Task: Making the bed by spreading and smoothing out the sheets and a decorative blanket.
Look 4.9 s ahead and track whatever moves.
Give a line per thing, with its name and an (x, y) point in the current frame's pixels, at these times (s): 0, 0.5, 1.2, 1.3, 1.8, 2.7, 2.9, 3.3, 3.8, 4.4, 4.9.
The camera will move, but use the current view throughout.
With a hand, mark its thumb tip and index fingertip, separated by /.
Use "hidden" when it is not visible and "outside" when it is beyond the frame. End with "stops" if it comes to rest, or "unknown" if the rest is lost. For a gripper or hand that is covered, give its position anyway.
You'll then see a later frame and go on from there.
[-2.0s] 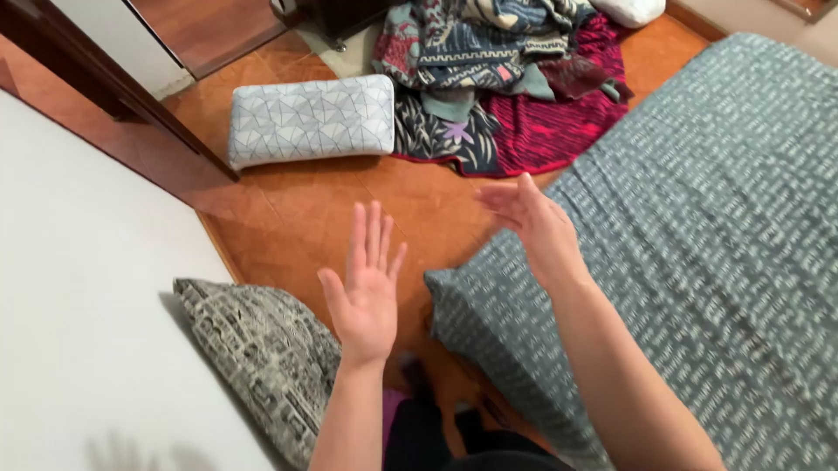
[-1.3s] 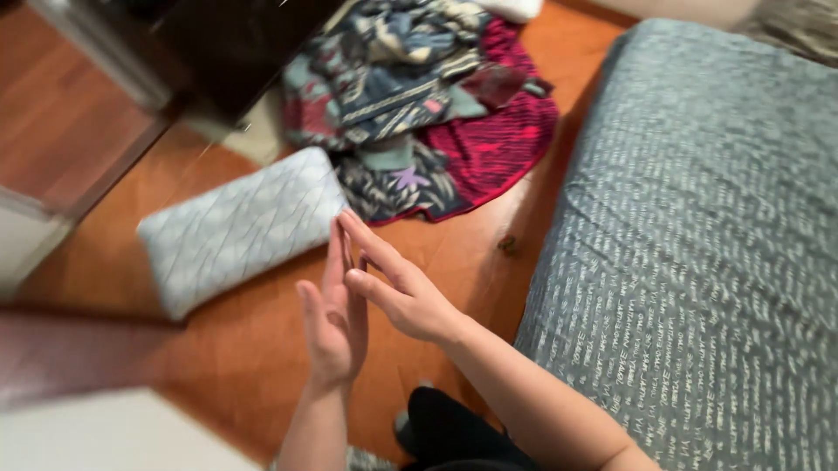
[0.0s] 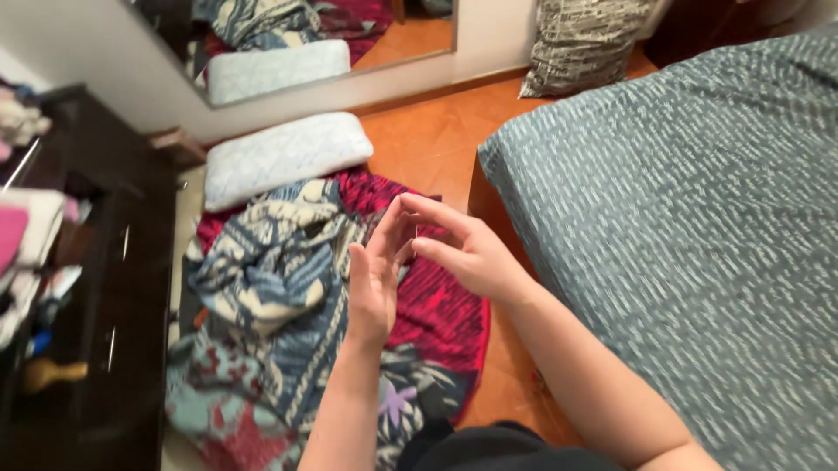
left hand: (349, 245)/(399, 202) (338, 106)/(388, 94) outside outside outside outside outside outside outside outside outside
right hand: (417, 247)/(404, 202) (423, 102)/(407, 94) outside outside outside outside outside outside outside outside outside

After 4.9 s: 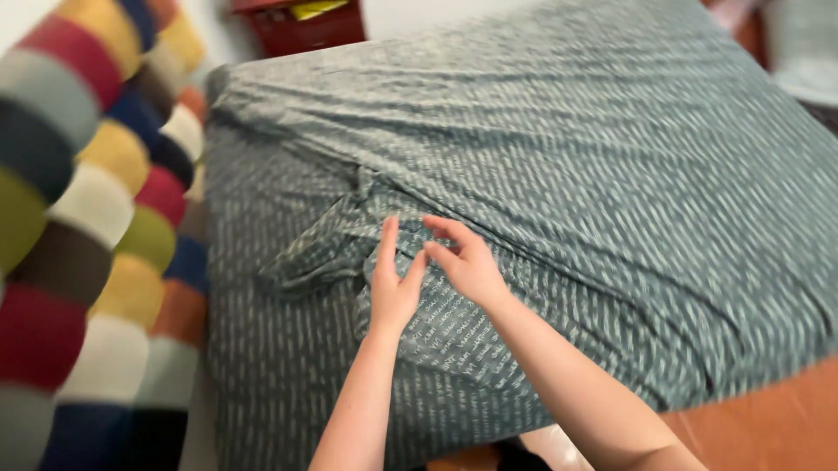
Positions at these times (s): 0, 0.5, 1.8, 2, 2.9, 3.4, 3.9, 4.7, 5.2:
blue-gray flat sheet with white lettering: (550, 196) (550, 196) (574, 181) (569, 182) (548, 169) (542, 176) (493, 189) (434, 223) (407, 227)
left hand: (423, 254)/(394, 219) (368, 276)/(342, 257) (430, 324)/(436, 323) (410, 304)/(415, 305) (390, 273)/(387, 269) (414, 313)/(389, 314) (307, 340)/(295, 335) (224, 432)/(230, 445) (282, 430)/(274, 434)
right hand: (429, 247)/(426, 220) (441, 272)/(448, 255) (439, 291)/(458, 265) (449, 298)/(446, 288) (431, 300)/(443, 277) (460, 319)/(463, 311) (379, 300)/(386, 293) (373, 380)/(370, 338) (358, 392)/(356, 363)

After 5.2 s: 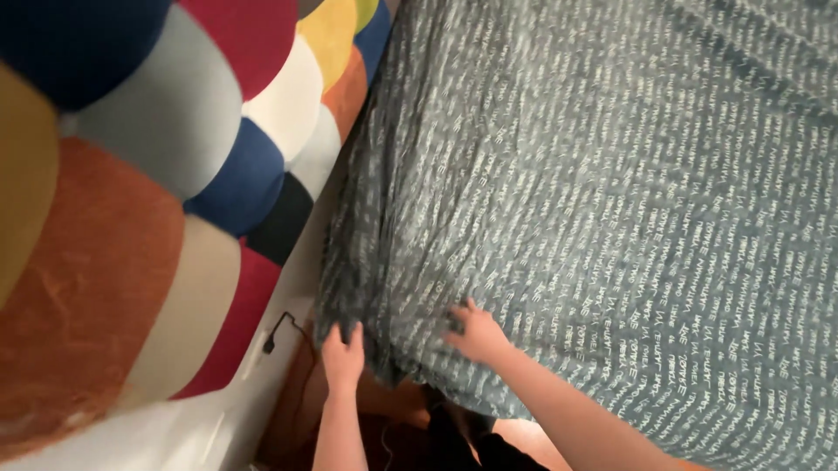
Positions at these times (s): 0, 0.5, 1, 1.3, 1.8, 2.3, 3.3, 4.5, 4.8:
blue-gray flat sheet with white lettering: (589, 216) (573, 201) (575, 200) (597, 217) (626, 236) (687, 286) outside stops
left hand: (361, 323)/(349, 317) (366, 364)/(374, 358) (338, 311)/(333, 286) (361, 288)/(352, 274) (357, 318)/(344, 324) (370, 335)/(355, 331) outside outside outside
right hand: (445, 338)/(452, 307) (376, 254)/(382, 255) (347, 242)/(351, 241) (384, 275)/(377, 282) (422, 284)/(422, 295) (471, 320)/(469, 321) outside outside outside

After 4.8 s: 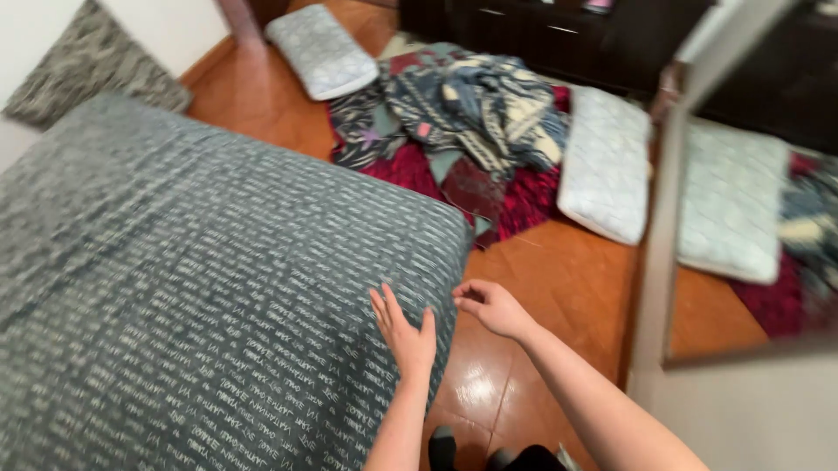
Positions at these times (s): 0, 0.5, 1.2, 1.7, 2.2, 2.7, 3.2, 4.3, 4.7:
blue-gray flat sheet with white lettering: (216, 288) (216, 288) (216, 288) (216, 288) outside outside outside outside outside
left hand: (429, 308)/(381, 284) (392, 310)/(352, 313) (373, 301)/(339, 310) (362, 351)/(338, 351) outside outside outside outside outside
right hand: (457, 302)/(455, 296) (425, 271)/(417, 263) (395, 280)/(386, 254) (379, 304)/(373, 283) (349, 458)/(325, 453) outside outside outside outside

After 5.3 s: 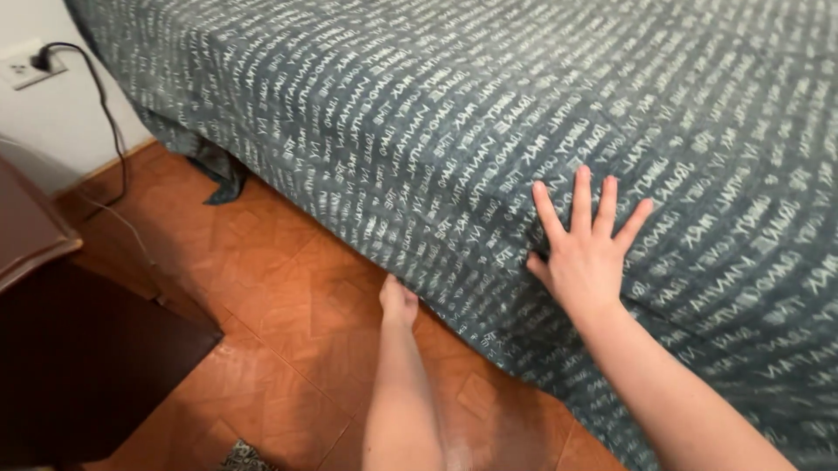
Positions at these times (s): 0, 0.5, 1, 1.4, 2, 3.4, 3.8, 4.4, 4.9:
blue-gray flat sheet with white lettering: (524, 157) (515, 201) (583, 264) (583, 264) outside outside outside outside hidden
left hand: (391, 265)/(398, 258) (284, 336)/(295, 319) (380, 376)/(385, 369) outside/(618, 457) outside outside outside outside unknown
right hand: (532, 264)/(539, 186) (481, 262)/(481, 178) (493, 423)/(473, 371) outside outside outside outside unknown

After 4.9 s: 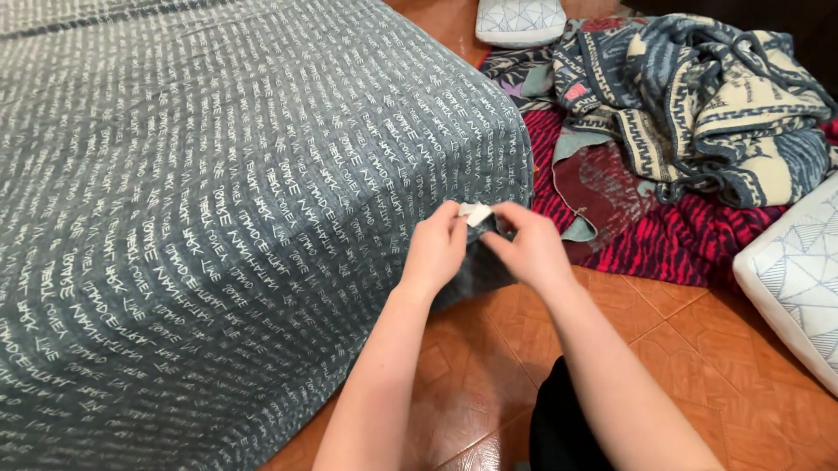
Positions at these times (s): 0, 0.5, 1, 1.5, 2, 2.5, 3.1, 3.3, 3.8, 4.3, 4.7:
blue-gray flat sheet with white lettering: (242, 203) (229, 196) (213, 175) (192, 146) (211, 143) (231, 150) (195, 161) (174, 174) (140, 213) (98, 210) (65, 222)
left hand: (467, 218)/(464, 218) (411, 268)/(408, 260) (249, 246)/(259, 240) (407, 215)/(381, 181) (297, 196)/(292, 195) (265, 143)/(253, 144) (286, 172)/(275, 170) (276, 169)/(267, 165) (34, 320)/(26, 304) outside outside
right hand: (485, 236)/(490, 212) (577, 127)/(564, 114) (654, 21)/(635, 17) outside outside (500, 18)/outside (284, 168)/(275, 157) (278, 161)/(274, 155) (270, 148)/(275, 145) (239, 150)/(239, 141) (222, 156)/(214, 157)

